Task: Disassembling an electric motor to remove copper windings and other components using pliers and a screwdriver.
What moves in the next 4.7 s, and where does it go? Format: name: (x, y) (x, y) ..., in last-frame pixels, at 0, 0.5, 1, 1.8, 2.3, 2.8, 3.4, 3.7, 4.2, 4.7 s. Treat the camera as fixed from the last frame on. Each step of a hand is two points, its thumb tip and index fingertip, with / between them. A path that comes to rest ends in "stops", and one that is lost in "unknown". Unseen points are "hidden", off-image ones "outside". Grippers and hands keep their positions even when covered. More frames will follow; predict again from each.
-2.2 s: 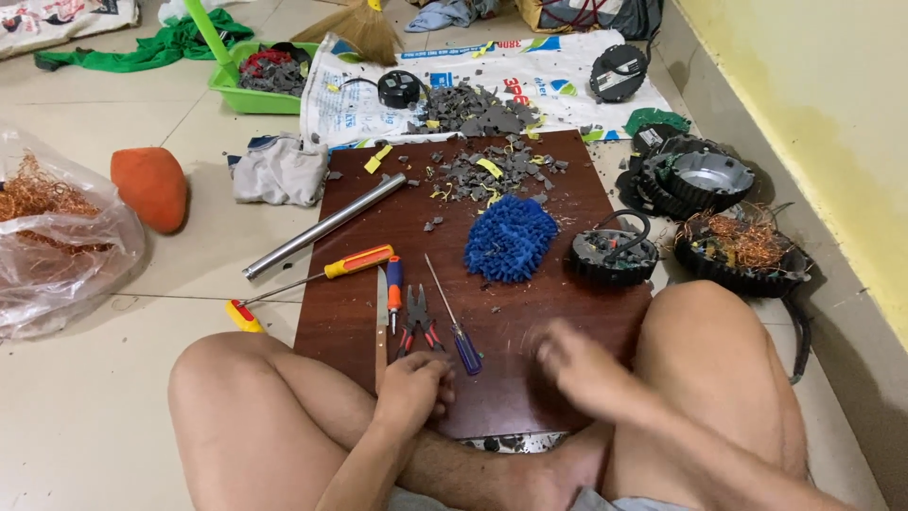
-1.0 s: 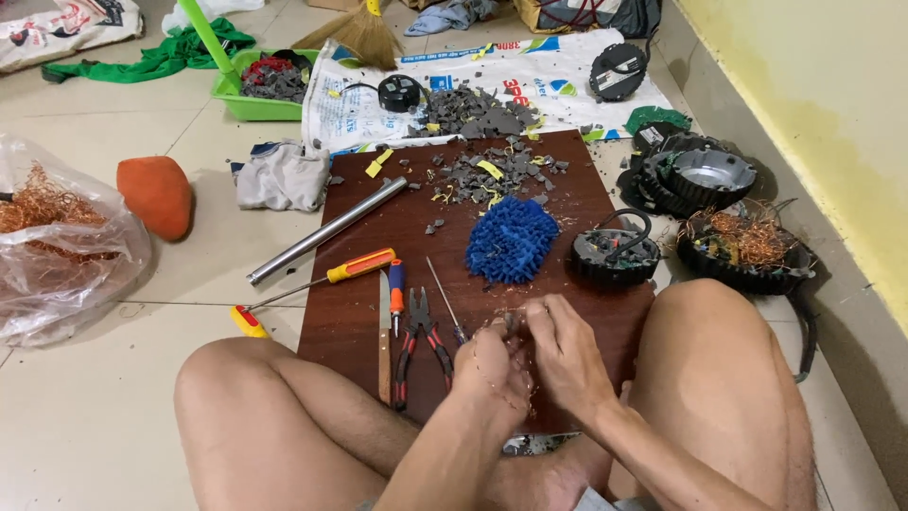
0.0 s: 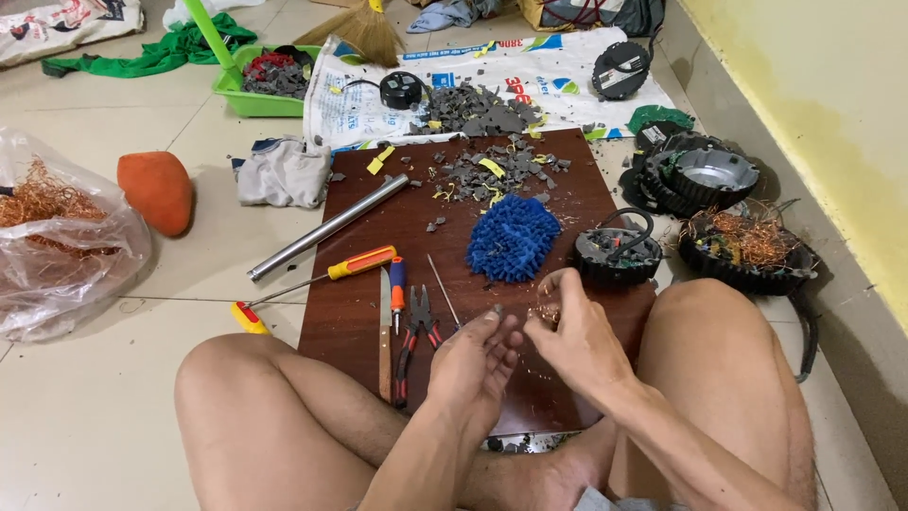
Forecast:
small strand of copper wire: (543, 314) (543, 324) (529, 325) (534, 319) (546, 318) (530, 320) (545, 319) (531, 358) (531, 355) (573, 322)
small gray-green coil core: (497, 312) (506, 321) (519, 331) (519, 323) (509, 318) (507, 333) (498, 325) (514, 332) (535, 285) hidden
left hand: (486, 319)/(500, 311) (494, 328)/(508, 329) (512, 335)/(520, 331) (512, 333)/(518, 328) (502, 326)/(504, 319) (499, 334)/(501, 337) (493, 337)/(494, 327) (502, 336)/(505, 333) (462, 316)/(540, 340) (481, 315)/(510, 314)
right hand: (537, 323)/(545, 290) (517, 332)/(509, 320) (530, 332)/(531, 339) (530, 328)/(534, 342) (518, 312)/(506, 327) (512, 323)/(518, 341) (516, 323)/(510, 322) (517, 314)/(515, 321) (542, 270)/(526, 296) (499, 330)/(497, 323)

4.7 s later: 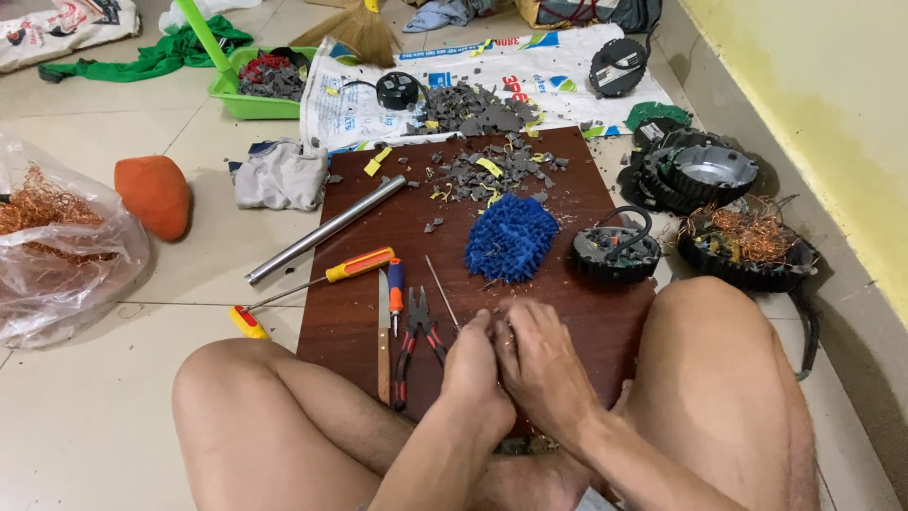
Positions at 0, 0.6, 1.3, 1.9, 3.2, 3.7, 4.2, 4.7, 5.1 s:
blue microfiber duster: (511, 237) (511, 237) (511, 237) (503, 225) (495, 170) (442, 280) (666, 165) (639, 225) (639, 225)
round motor housing with circuit board and looped cable: (616, 254) (616, 254) (616, 254) (616, 254) (616, 254) (616, 254) (616, 254) (604, 250) (568, 278)
thin purple-handled screwdriver: (447, 302) (447, 302) (447, 302) (396, 285) (367, 295) (375, 297) (379, 289) (375, 302) (391, 338)
red and black pliers: (420, 335) (420, 335) (420, 335) (393, 318) (386, 323) (383, 320) (383, 316) (379, 319) (373, 334)
small strand of copper wire: (572, 323) (607, 296) (766, 210) hidden hidden hidden hidden hidden hidden
left hand: (479, 316)/(508, 315) (536, 325)/(516, 331) (501, 376)/(496, 352) (445, 364)/(438, 346) (443, 376)/(439, 366) (433, 378)/(431, 360) (434, 375)/(424, 341) (423, 361)/(406, 337) (419, 370)/(398, 341)
right hand: (497, 332)/(495, 325) (640, 291)/(637, 291) (786, 190)/(810, 210) (533, 244)/(543, 233) (506, 195)/(510, 173) (475, 302)/(457, 294) (669, 171)/(692, 165) (602, 237)/(606, 267) (582, 286)/(602, 263)

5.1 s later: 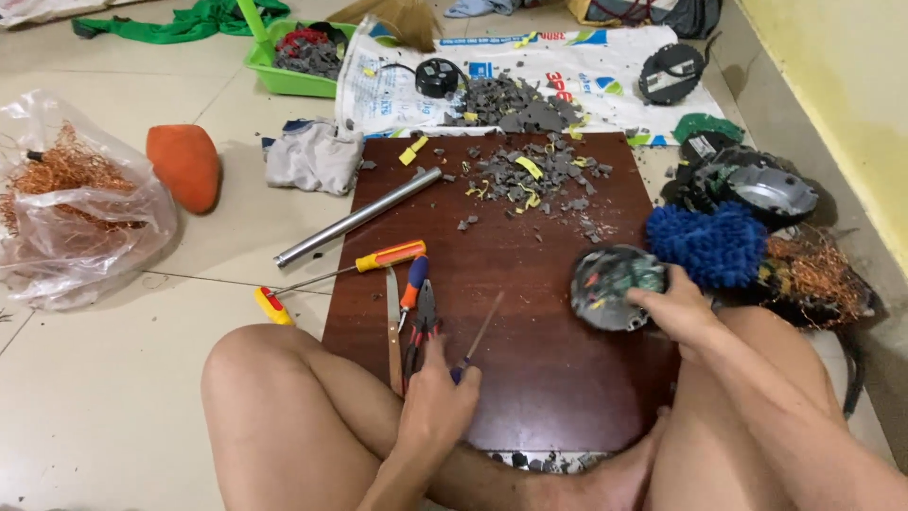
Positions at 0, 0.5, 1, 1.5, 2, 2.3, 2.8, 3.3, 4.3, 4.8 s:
round motor housing with circuit board and looped cable: (619, 287) (598, 326) (589, 331) (612, 336) (594, 340) (597, 343) (593, 347) (591, 353) (598, 344) (603, 222)
thin purple-handled screwdriver: (472, 349) (519, 367) (545, 375) (569, 383) (558, 375) (551, 370) (535, 371) (538, 372) (529, 365) (485, 361)
left hand: (467, 372)/(443, 340) (495, 387)/(497, 385) (529, 392)/(526, 393) (555, 421)/(558, 400) (526, 401)/(522, 399) (528, 420)/(534, 403) (514, 386)/(516, 380) (522, 385)/(528, 381) (519, 384)/(527, 364) (469, 376)/(477, 367)
right hand: (635, 297)/(655, 274) (618, 318)/(624, 294) (609, 322)/(620, 292) (637, 325)/(641, 311) (616, 328)/(624, 307) (621, 329)/(626, 317) (615, 334)/(617, 318) (614, 337)/(613, 329) (604, 327)/(598, 338) (611, 252)/(629, 209)

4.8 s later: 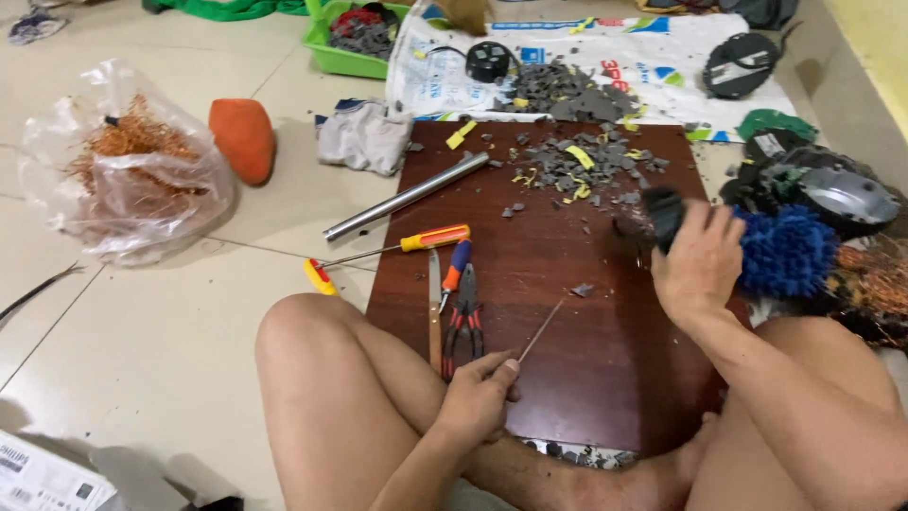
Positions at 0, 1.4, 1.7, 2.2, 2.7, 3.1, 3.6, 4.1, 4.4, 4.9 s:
round motor housing with circuit board and looped cable: (664, 220) (676, 305) (653, 318) (641, 325) (622, 335) (648, 337) (647, 326) (636, 333) (647, 331) (656, 326)
thin purple-handled screwdriver: (526, 351) (550, 327) (578, 373) (605, 366) (605, 388) (606, 405) (603, 375) (612, 378) (627, 380) (617, 384)
left hand: (509, 364)/(515, 356) (541, 343)/(542, 334) (556, 404)/(562, 386) (579, 384)/(585, 377) (578, 400)/(568, 394) (592, 434)/(602, 422) (578, 390)/(581, 385) (581, 395)/(574, 397) (612, 436)/(604, 427) (599, 418)/(605, 414)
right hand: (665, 252)/(691, 208) (697, 315)/(718, 297) (667, 321)/(713, 306) (659, 324)/(669, 281) (635, 334)/(643, 285) (678, 313)/(672, 289) (677, 312)/(677, 288) (670, 316)/(666, 287) (684, 311)/(679, 291) (696, 318)/(707, 295)

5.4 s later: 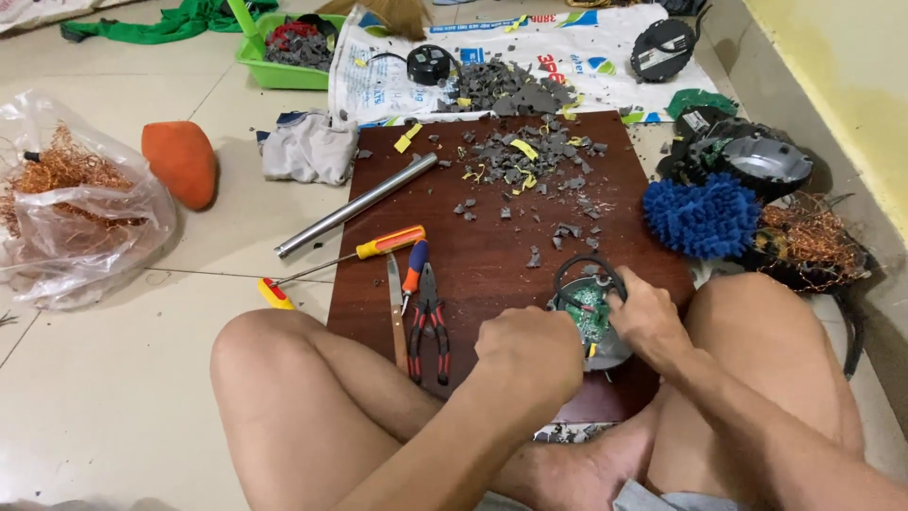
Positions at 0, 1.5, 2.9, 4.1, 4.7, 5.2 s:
round motor housing with circuit board and looped cable: (594, 318) (609, 312) (595, 315) (572, 316) (605, 310) (597, 316)
thin purple-handled screwdriver: hidden (560, 354) (518, 359) hidden (549, 358) (543, 353)
left hand: (548, 356)/(549, 356) (539, 369)/(545, 365) (493, 383)/(505, 376) (521, 369)/(515, 370) (541, 379)/(546, 384) (563, 386)/(557, 386)
right hand: (614, 296)/(613, 280) (642, 291)/(631, 281) (621, 295)/(623, 274) (587, 299)/(590, 269) (630, 293)/(634, 282) (622, 300)/(628, 281)

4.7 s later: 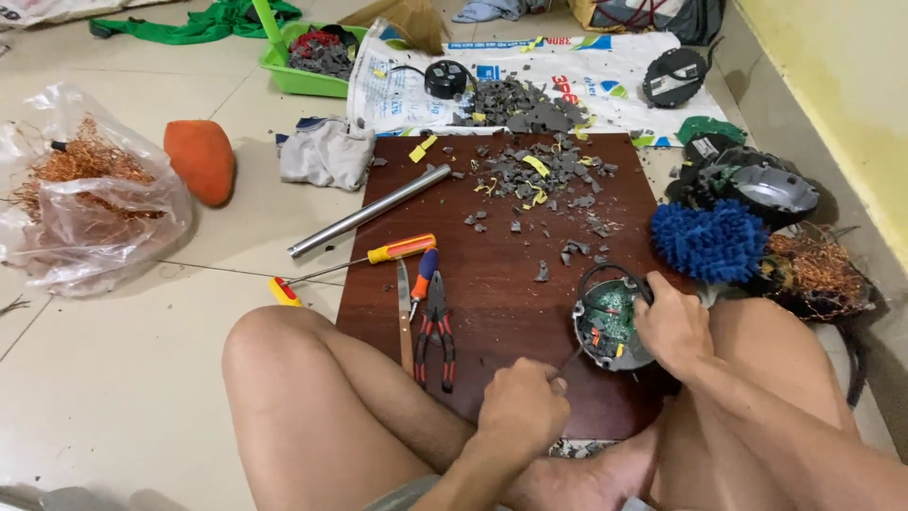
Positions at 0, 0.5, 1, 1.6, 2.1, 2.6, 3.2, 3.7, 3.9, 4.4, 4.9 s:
round motor housing with circuit board and looped cable: (617, 322) (609, 328) (609, 326) (614, 326) (613, 319) (613, 320) (591, 322) (617, 307) (619, 308) (619, 324) (601, 322)
thin purple-handled screwdriver: (562, 368) (556, 363) (549, 357) (570, 369) (576, 361) (554, 350) (565, 352) (575, 354) (575, 359) (569, 374) hidden
left hand: (553, 389)/(558, 394) (575, 397)/(569, 396) (539, 375)/(541, 379) (556, 392)/(562, 384) (567, 389)/(563, 397) (530, 362)/(546, 363) (562, 375)/(555, 383) (566, 376)/(572, 365) (563, 378)/(573, 368) (552, 400)/(558, 382) (572, 384)/(568, 383)
right hand: (644, 305)/(648, 295) (635, 312)/(641, 294) (635, 311)/(640, 302) (644, 312)/(647, 302) (638, 305)/(650, 293) (633, 298)/(655, 289) (608, 309)/(619, 281) (635, 279)/(655, 269) (636, 282)/(657, 271) (637, 300)/(655, 291) (614, 293)/(636, 289)

